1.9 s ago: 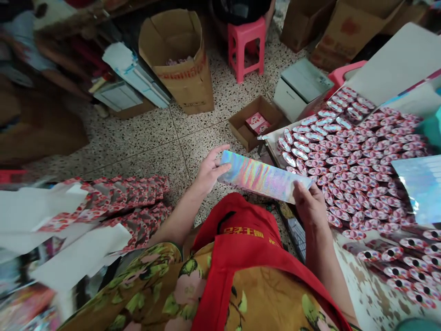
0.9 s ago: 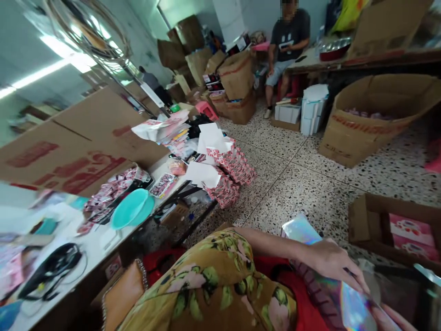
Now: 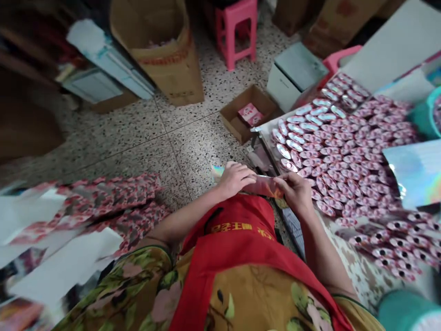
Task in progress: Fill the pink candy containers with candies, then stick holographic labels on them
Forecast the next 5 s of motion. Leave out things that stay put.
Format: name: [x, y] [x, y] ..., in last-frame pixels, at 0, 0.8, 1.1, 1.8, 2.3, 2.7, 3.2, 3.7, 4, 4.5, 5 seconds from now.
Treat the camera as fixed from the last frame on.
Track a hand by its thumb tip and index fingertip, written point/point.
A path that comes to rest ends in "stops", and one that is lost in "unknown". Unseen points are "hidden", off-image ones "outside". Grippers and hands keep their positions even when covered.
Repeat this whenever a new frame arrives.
small holographic label sheet: [254, 184] [295, 204] [299, 203] [298, 206] [298, 212] [300, 213] [300, 217] [318, 220] [331, 218] [341, 215] [342, 215]
left hand: [255, 178]/[254, 177] [288, 189]/[282, 193] [295, 196]/[290, 196] [294, 199]/[291, 198] [294, 199]/[287, 201] [290, 199]/[286, 199] [293, 199]/[287, 200] [307, 205]/[302, 207] [320, 195]/[313, 198] [332, 195]/[331, 194] [327, 201]/[325, 204]
right hand: [273, 177]/[275, 182] [316, 205]/[311, 212] [300, 203]/[298, 202] [299, 205]/[297, 204] [300, 209]/[298, 207] [301, 211]/[296, 212] [305, 215]/[299, 216] [323, 221]/[318, 224] [335, 211]/[329, 211] [337, 199]/[332, 204] [335, 198]/[329, 201]

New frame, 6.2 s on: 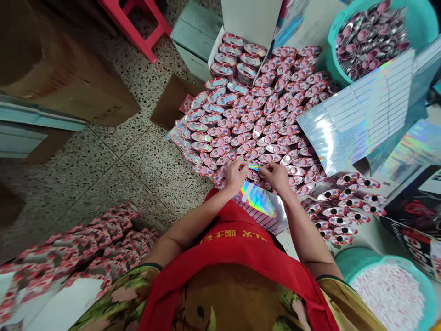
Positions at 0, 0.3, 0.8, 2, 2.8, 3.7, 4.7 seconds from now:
holographic label strip: hidden hidden hidden hidden [245, 180] [269, 157] [269, 157]
left hand: [245, 165]/[246, 166] [246, 162]/[247, 164] [246, 163]/[246, 164] [242, 188]/[248, 186] [239, 175]/[237, 177] [259, 156]/[258, 157] [250, 196]/[254, 192]
right hand: [258, 167]/[261, 173] [261, 165]/[263, 169] [263, 165]/[264, 169] [252, 182]/[252, 184] [250, 179]/[251, 185] [279, 156]/[283, 157] [260, 186]/[260, 190]

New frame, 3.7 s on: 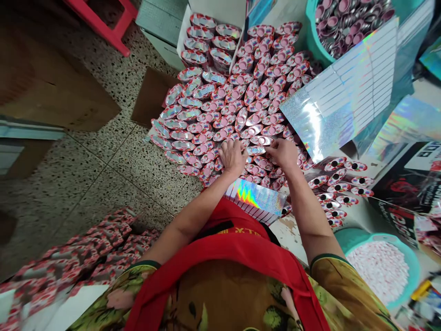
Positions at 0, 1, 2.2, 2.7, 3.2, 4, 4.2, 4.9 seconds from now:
small holographic label sheet: [255, 200] [251, 201] [246, 197] [246, 197] [246, 197] [246, 197] [246, 197] [242, 198]
holographic label strip: hidden hidden [232, 180] [220, 166] [207, 148] stops
left hand: [245, 150]/[244, 151] [239, 191]/[244, 187] [226, 179]/[223, 180] [211, 165]/[210, 168] [197, 152]/[198, 153] [196, 150]/[194, 151] [219, 167]/[219, 164] [226, 184]/[231, 179]
right hand: [266, 148]/[270, 149] [249, 180]/[250, 184] [239, 179]/[238, 180] [227, 161]/[231, 164] [213, 145]/[216, 146] [214, 141]/[219, 138] [234, 166]/[238, 165] [235, 176]/[235, 178]

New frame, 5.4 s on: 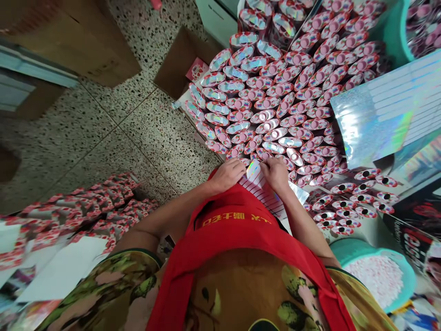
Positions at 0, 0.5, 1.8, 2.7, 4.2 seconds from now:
small holographic label sheet: [265, 187] [268, 188] [273, 193] [273, 195] [277, 192]
holographic label strip: hidden [261, 163] [268, 157] stops
left hand: [244, 170]/[243, 175] [253, 161]/[249, 161] [270, 172]/[266, 168] [268, 182]/[273, 175] [276, 159]/[275, 163]
right hand: [262, 164]/[260, 166] [269, 164]/[260, 166] [277, 176]/[283, 176] [279, 177]/[276, 179] [289, 169]/[288, 175]

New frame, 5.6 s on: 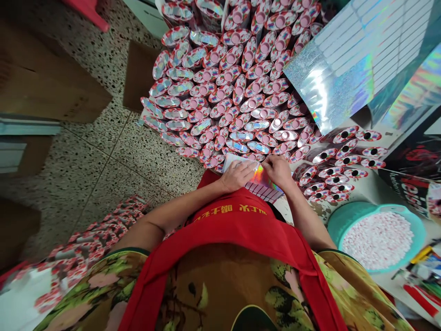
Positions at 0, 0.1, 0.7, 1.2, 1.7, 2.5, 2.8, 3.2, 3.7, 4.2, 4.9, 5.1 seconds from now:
holographic label strip: hidden hidden [258, 155] [266, 140] stops
holographic label strip: hidden hidden hidden hidden hidden hidden hidden [258, 152] [257, 131] [264, 113] stops
left hand: [252, 177]/[254, 176] [251, 179]/[250, 181] [253, 151]/[249, 152] [259, 133]/[258, 136] [261, 163]/[258, 160] [259, 172]/[262, 169] [255, 173]/[253, 176] [247, 149]/[244, 150] [248, 127]/[247, 131] [253, 109]/[252, 112] [265, 167]/[262, 165] [267, 168]/[265, 164]
right hand: [264, 163]/[263, 167] [264, 163]/[263, 166] [263, 156]/[264, 163] [274, 143]/[274, 149] [268, 161]/[272, 163] [269, 165]/[269, 168] [269, 162]/[269, 166] [272, 147]/[258, 158] [264, 131]/[267, 138] [274, 114]/[276, 117] [271, 170]/[273, 169] [273, 171]/[273, 172]

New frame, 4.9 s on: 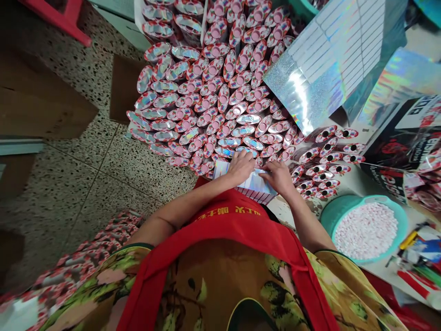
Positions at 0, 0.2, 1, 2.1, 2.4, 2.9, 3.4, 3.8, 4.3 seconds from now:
left hand: [255, 169]/[252, 168] [257, 171]/[255, 167] [254, 179]/[252, 181] [261, 139]/[261, 142] [265, 135]/[265, 140] [260, 135]/[258, 138] [266, 152]/[263, 147] [264, 171]/[263, 169] [262, 180]/[264, 179]
right hand: [260, 172]/[263, 171] [263, 173]/[264, 174] [265, 168]/[264, 170] [276, 143]/[279, 148] [279, 138]/[282, 144] [281, 138]/[287, 137] [282, 142]/[287, 141] [269, 172]/[268, 174] [265, 168]/[270, 174]

